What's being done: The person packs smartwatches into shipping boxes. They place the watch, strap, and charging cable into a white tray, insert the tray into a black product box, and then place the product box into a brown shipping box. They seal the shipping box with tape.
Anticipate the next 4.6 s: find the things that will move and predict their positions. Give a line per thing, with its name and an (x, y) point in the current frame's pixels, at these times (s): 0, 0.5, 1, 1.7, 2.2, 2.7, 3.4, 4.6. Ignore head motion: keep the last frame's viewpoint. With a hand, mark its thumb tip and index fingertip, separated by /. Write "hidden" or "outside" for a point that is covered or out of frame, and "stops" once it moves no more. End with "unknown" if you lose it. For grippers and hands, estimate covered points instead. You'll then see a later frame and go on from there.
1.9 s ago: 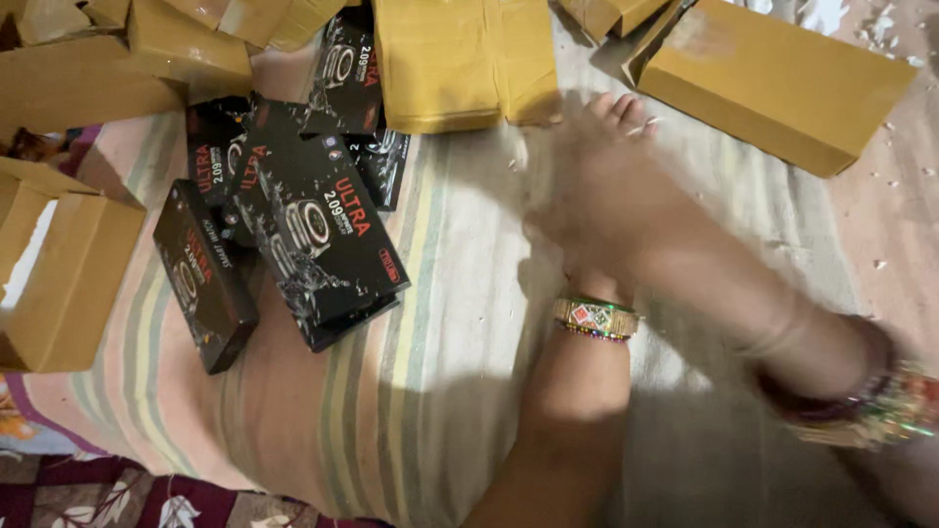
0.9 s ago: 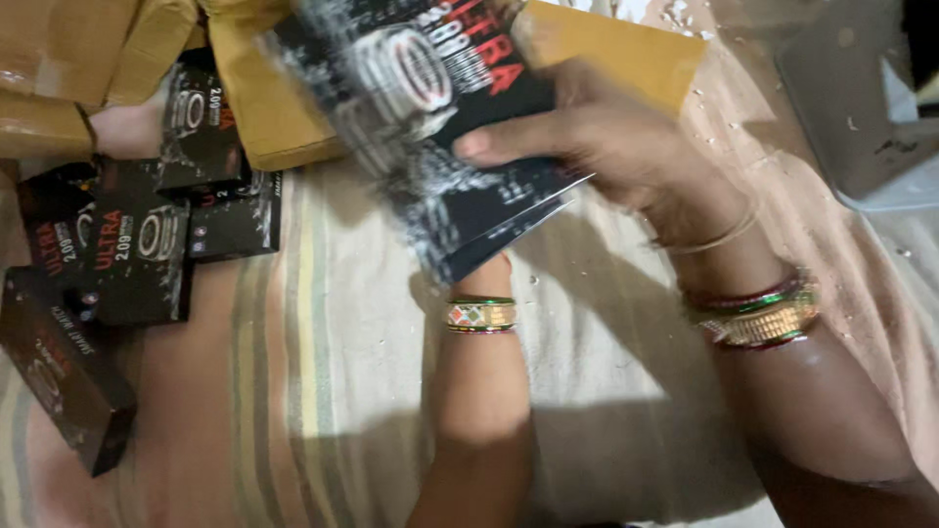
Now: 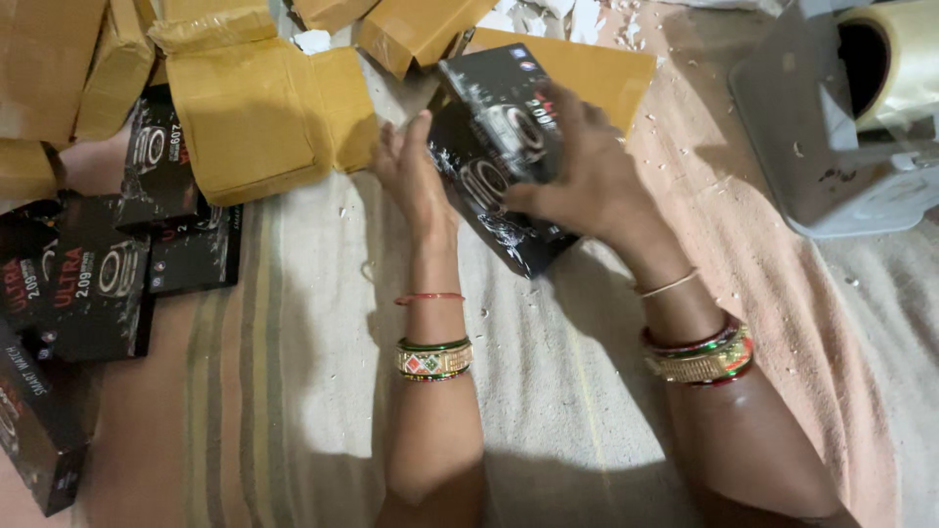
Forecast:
black ULTRA smartwatch box: (516, 125) (530, 96) (537, 88) (672, 109) (680, 97) stops
white plastic tray: hidden (512, 110) (526, 122) (549, 116) (476, 108) (440, 110) (469, 141) (529, 130)
black ribbed watch strap: hidden hidden hidden hidden hidden hidden (596, 75) (548, 70)
black ribbed watch strap with buckle: hidden hidden hidden hidden hidden hidden (602, 75) (560, 75)
left hand: (414, 114)/(394, 111) (511, 98)/(528, 81) (506, 96)/(524, 88) (588, 123)/(482, 87) (421, 96)/(464, 48) (354, 107)/(383, 71) (404, 106)/(425, 86) (485, 79)/(502, 79)
right hand: (508, 202)/(545, 79) (549, 156)/(544, 74) (583, 131)/(571, 49) (666, 98)/(709, 40) (625, 111)/(628, 95) (575, 130)/(580, 124) (602, 108)/(619, 75) (560, 101)/(578, 85)

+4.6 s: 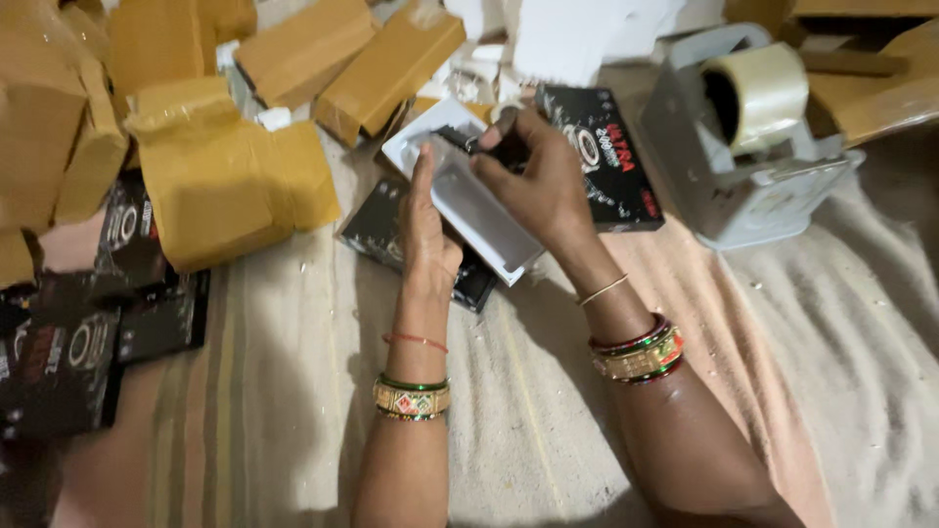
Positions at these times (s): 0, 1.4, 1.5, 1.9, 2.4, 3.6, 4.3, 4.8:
white plastic tray: (467, 191) (466, 201) (470, 203) (483, 200) (478, 197) (470, 215) (469, 222) (435, 226)
black ribbed watch strap: (467, 144) (476, 220) (470, 218) (473, 216) (469, 213) (468, 237) hidden hidden
black ribbed watch strap with buckle: (477, 147) (456, 171) (462, 166) (577, 49) (539, 110) (480, 258) (471, 251) (435, 257)
left hand: (421, 154)/(441, 152) (416, 170)/(431, 162) (419, 170)/(434, 162) (415, 174)/(432, 165) (406, 172)/(423, 164) (440, 178)/(437, 166) (406, 180)/(413, 167) (359, 182)/(375, 169)
right hand: (480, 166)/(493, 153) (472, 196)/(485, 185) (479, 187)/(491, 176) (582, 87)/(588, 95) (527, 122)/(534, 133) (475, 257)/(492, 238) (557, 171)/(560, 157) (548, 198)/(560, 185)

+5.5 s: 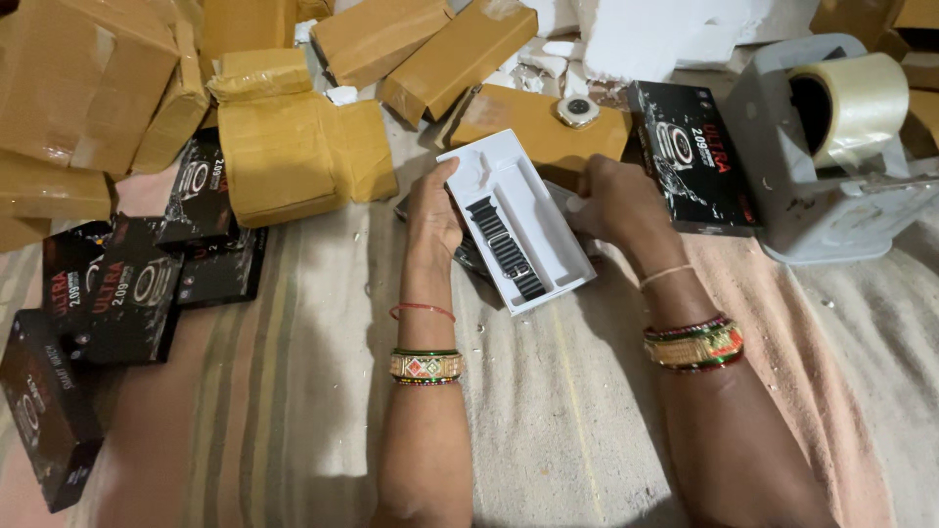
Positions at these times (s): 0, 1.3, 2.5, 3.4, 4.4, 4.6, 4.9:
white plastic tray: (515, 220) (523, 228) (551, 249) (528, 219) (458, 178) (482, 194) (522, 203)
black ribbed watch strap with buckle: (506, 249) (513, 256) (536, 272) (522, 248) (466, 205) (484, 221) (524, 233)
white charging cable: hidden (535, 219) (568, 244) (546, 210) (468, 159) (495, 176) (541, 191)
smartwatch body: (577, 110) (589, 146) (520, 160) (480, 173) (389, 165) (418, 162) (468, 165)
white paper leaflet: (569, 205) (569, 205) (569, 205) (569, 205) (573, 210) (574, 183) (565, 121)
left hand: (453, 160)/(467, 159) (458, 163)/(473, 160) (490, 158)/(516, 158) (469, 160)/(479, 155) (375, 160)/(388, 144) (400, 155)/(415, 146) (445, 153)/(462, 147)
right hand: (576, 207)/(590, 193) (588, 152)/(578, 134) (536, 151)/(546, 150) (616, 167)/(650, 132) (592, 235)/(601, 211) (601, 194)/(612, 187) (598, 148)/(591, 143)

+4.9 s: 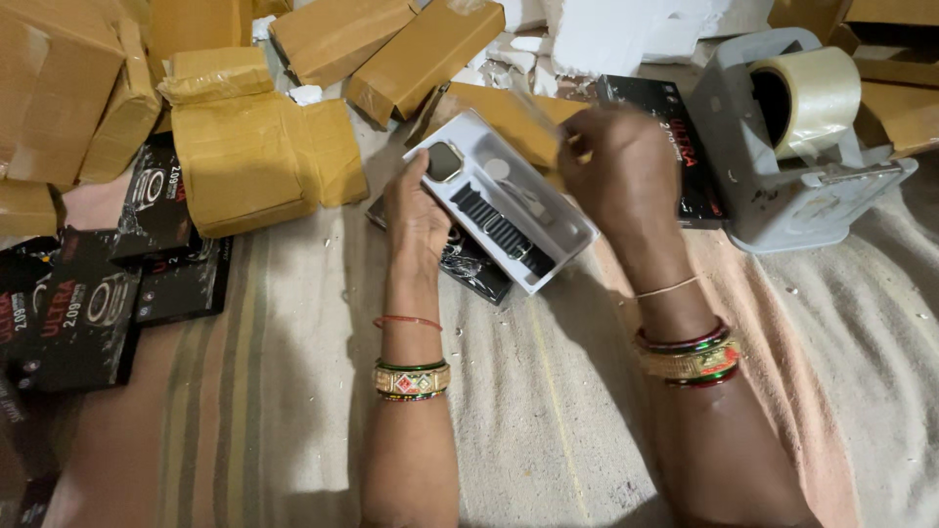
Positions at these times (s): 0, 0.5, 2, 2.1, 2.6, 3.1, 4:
black ULTRA smartwatch box: (671, 139) (653, 144) (491, 191) (488, 192) (498, 139) (603, 72) (625, 59)
white charging cable: (516, 188) (541, 222) hidden hidden hidden hidden hidden
white paper leaflet: (537, 117) (505, 185) hidden hidden hidden hidden hidden
brown cardboard shipping box: (514, 125) (514, 125) (514, 125) (514, 125) (514, 125) (514, 125) (499, 174)
left hand: (418, 150)/(435, 143) (420, 154)/(440, 144) (423, 151)/(425, 148) (425, 153)/(425, 149) (404, 146)/(421, 140) (456, 156)/(463, 159) (451, 130)/(431, 95)
right hand: (573, 142)/(565, 137) (606, 157)/(681, 117) (499, 279)/(492, 163) (495, 279)/(491, 159) (595, 122)/(602, 99) (706, 86)/(733, 70) (730, 85)/(752, 73)

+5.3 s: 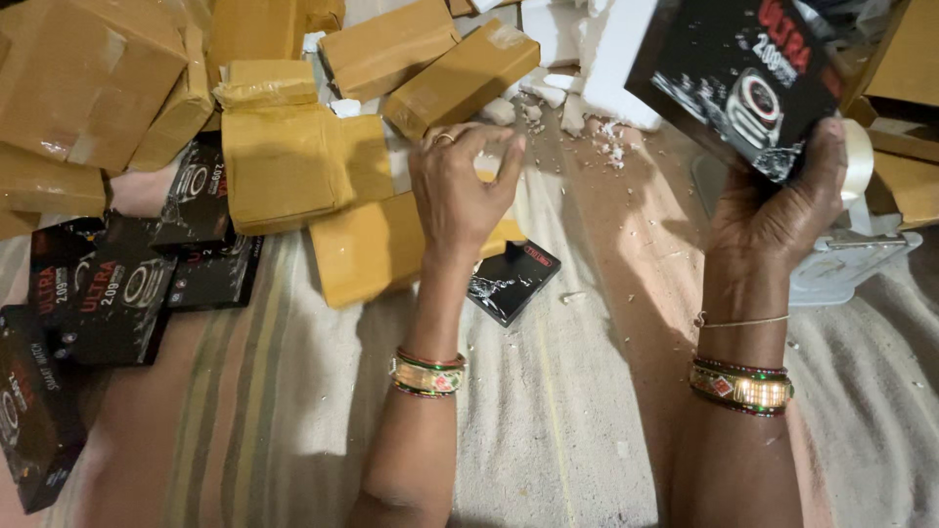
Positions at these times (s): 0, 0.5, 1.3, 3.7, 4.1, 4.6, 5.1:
black ULTRA smartwatch box: (737, 73) (626, 148) (807, 89) (729, 120) (739, 123) (735, 121) (748, 172)
brown cardboard shipping box: (399, 245) (403, 251) (586, 176) (559, 256) (588, 241) (575, 226) (581, 226)
left hand: (524, 150)/(509, 127) (505, 262)/(481, 163) (515, 130)/(495, 74) (574, 189)/(542, 143) (616, 205)/(559, 128) (516, 184)/(541, 148) (546, 166)/(582, 138)
right hand: (835, 125)/(824, 114) (728, 138)/(750, 130) (903, 137)/(887, 104) (936, 232)/outside (923, 182)/outside (918, 176)/outside (838, 177)/(901, 144)

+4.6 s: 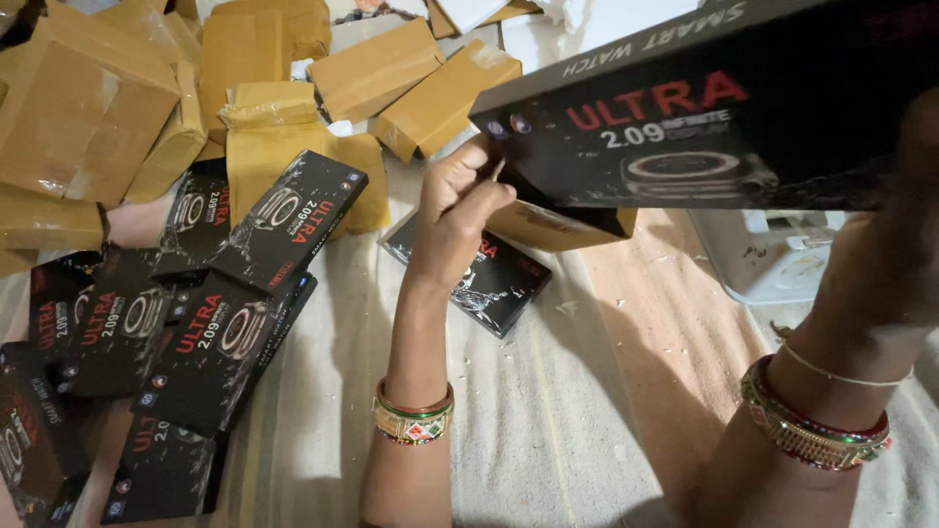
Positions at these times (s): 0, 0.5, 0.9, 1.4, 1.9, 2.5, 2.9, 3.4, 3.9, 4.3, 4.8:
black ULTRA smartwatch box: (697, 129) (708, 171) (527, 163) (546, 142) (558, 148) (573, 154) hidden hidden hidden hidden hidden
brown cardboard shipping box: (560, 224) (568, 225) (522, 186) (539, 175) (573, 179) (570, 186) (568, 188) (570, 187) (572, 181) (565, 182) (554, 170)
left hand: (504, 192)/(525, 158) (531, 174)/(562, 147) (467, 138)/(483, 107) (487, 142)/(482, 113) (533, 156)/(504, 128) (533, 154)/(520, 126) (531, 159)/(532, 146) (532, 164)/(533, 155) (520, 357)/(524, 344) (450, 348)/(448, 335) (422, 373)/(416, 355)
right hand: (856, 171)/(888, 149) (783, 172)/(829, 142) (563, 155)/(562, 101) (549, 183)/(569, 123) (618, 140)/(639, 105) (616, 139)/(622, 118) (615, 145)/(623, 130) (600, 164)/(621, 149) (603, 157)/(630, 146) (595, 161)/(619, 148) (591, 147)/(618, 134)

